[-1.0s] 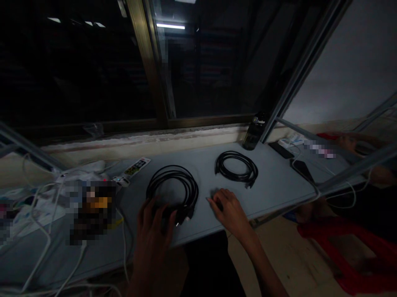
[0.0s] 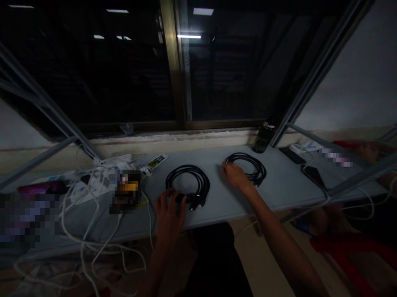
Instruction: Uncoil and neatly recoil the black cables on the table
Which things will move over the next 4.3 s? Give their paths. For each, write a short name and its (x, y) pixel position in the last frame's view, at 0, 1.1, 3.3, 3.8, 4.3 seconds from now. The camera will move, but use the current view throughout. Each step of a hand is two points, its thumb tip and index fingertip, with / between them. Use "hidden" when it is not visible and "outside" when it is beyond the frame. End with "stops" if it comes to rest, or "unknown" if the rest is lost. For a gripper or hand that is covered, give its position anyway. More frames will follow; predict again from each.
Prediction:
black cable: (246, 168) (286, 195) (237, 202) (309, 245) (297, 230)
left hand: (183, 198)/(180, 193) (282, 135)/(286, 131) (154, 91)/(135, 88) (239, 201)/(234, 197) (257, 248)/(247, 253)

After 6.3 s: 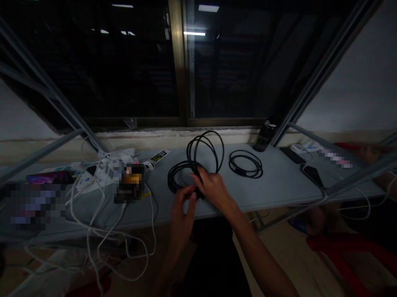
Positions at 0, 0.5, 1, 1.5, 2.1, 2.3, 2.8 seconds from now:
black cable: (205, 155) (209, 153) (191, 174) stops
left hand: (196, 194)/(195, 189) (186, 183)/(183, 174) (181, 183)/(172, 174) (183, 184)/(178, 176) (180, 185)/(177, 185) (182, 185)/(179, 188) (180, 190)/(180, 190)
right hand: (191, 176)/(193, 173) (221, 162)/(211, 168) (202, 181)/(208, 173) (198, 190)/(204, 174) (206, 187)/(204, 178) (210, 186)/(207, 181) (246, 171)/(243, 168)

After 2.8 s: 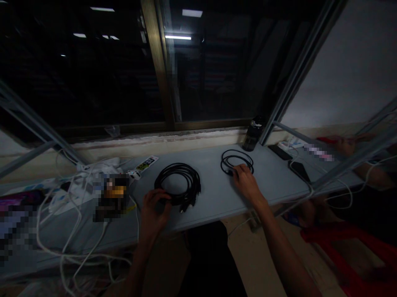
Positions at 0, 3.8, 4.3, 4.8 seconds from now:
black cable: (237, 163) (241, 174) (263, 203) (303, 209)
left hand: (167, 200)/(168, 200) (140, 80)/(127, 83) (228, 199)/(225, 201) (254, 237)/(246, 245)

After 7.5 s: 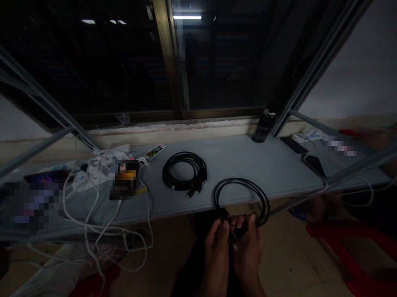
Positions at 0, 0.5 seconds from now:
black cable: (241, 204) (199, 158)
left hand: (226, 225)/(226, 221) (189, 185)/(190, 185)
right hand: (256, 219)/(243, 228) (208, 174)/(203, 180)

